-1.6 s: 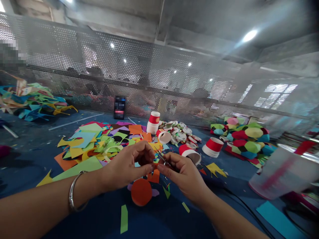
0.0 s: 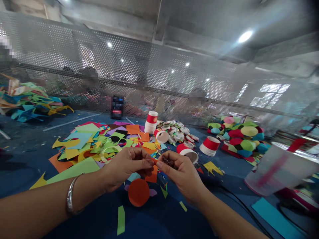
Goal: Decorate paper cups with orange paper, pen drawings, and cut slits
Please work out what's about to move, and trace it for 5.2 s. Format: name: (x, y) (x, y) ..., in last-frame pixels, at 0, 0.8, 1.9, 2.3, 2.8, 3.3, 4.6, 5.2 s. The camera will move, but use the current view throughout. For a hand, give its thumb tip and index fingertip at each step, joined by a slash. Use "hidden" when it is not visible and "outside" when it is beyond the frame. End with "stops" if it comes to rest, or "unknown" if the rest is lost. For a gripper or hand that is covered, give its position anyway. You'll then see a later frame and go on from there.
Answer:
small metal scissors: (165, 161) (156, 161) stops
small orange paper piece: (154, 161) (146, 158) (150, 159) (151, 160) stops
left hand: (155, 164)/(151, 165) (147, 155)/(143, 155) (151, 162)/(146, 161) (151, 162)/(147, 162) (151, 163)/(148, 163) (151, 162)/(149, 160) stops
right hand: (156, 162)/(157, 165) (154, 162)/(159, 172) (155, 166)/(163, 176) (155, 166)/(165, 177) (156, 166)/(167, 178) (156, 165)/(164, 175) stops

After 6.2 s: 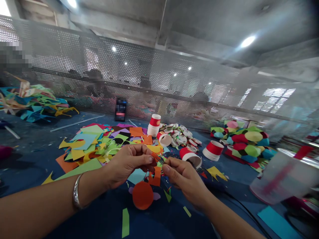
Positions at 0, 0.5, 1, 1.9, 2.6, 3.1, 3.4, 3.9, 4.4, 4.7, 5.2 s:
small metal scissors: (162, 162) (162, 164) (162, 166) (162, 167) (162, 166) (162, 165) (162, 165) (163, 161) (161, 163) (164, 162) (161, 176)
small orange paper piece: (155, 157) (157, 159) (158, 161) (158, 162) (158, 162) (158, 161) (158, 161) (151, 157) (154, 160) (144, 147) (141, 162)
left hand: (156, 160)/(151, 159) (157, 161)/(152, 159) (159, 165)/(155, 163) (158, 167)/(157, 166) (158, 166)/(156, 164) (158, 165)/(154, 164) (158, 165)/(153, 165) (153, 154)/(148, 157) (157, 159)/(151, 159) (146, 150)/(140, 150) (142, 163)/(143, 160)
right hand: (163, 166)/(165, 175) (161, 167)/(162, 175) (161, 168)/(166, 178) (161, 168)/(167, 180) (160, 168)/(168, 179) (161, 167)/(167, 179) (161, 167)/(166, 179) (164, 162)/(170, 174) (161, 166)/(164, 175) (160, 164)/(169, 175) (159, 179)/(165, 180)

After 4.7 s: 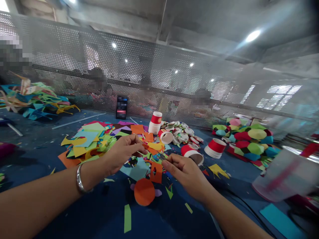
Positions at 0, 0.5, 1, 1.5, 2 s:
small metal scissors: (165, 159) (163, 173) stops
small orange paper piece: (145, 145) (143, 159) (140, 167) (137, 154) (137, 169)
left hand: (147, 148)/(141, 147) (144, 160)/(144, 157) (141, 165)/(143, 166) (137, 156)/(138, 157) (138, 170)/(137, 167)
right hand: (162, 162)/(171, 172) (161, 176)/(167, 178) (162, 179)/(167, 177) (161, 180)/(164, 177) (164, 178)/(169, 180)

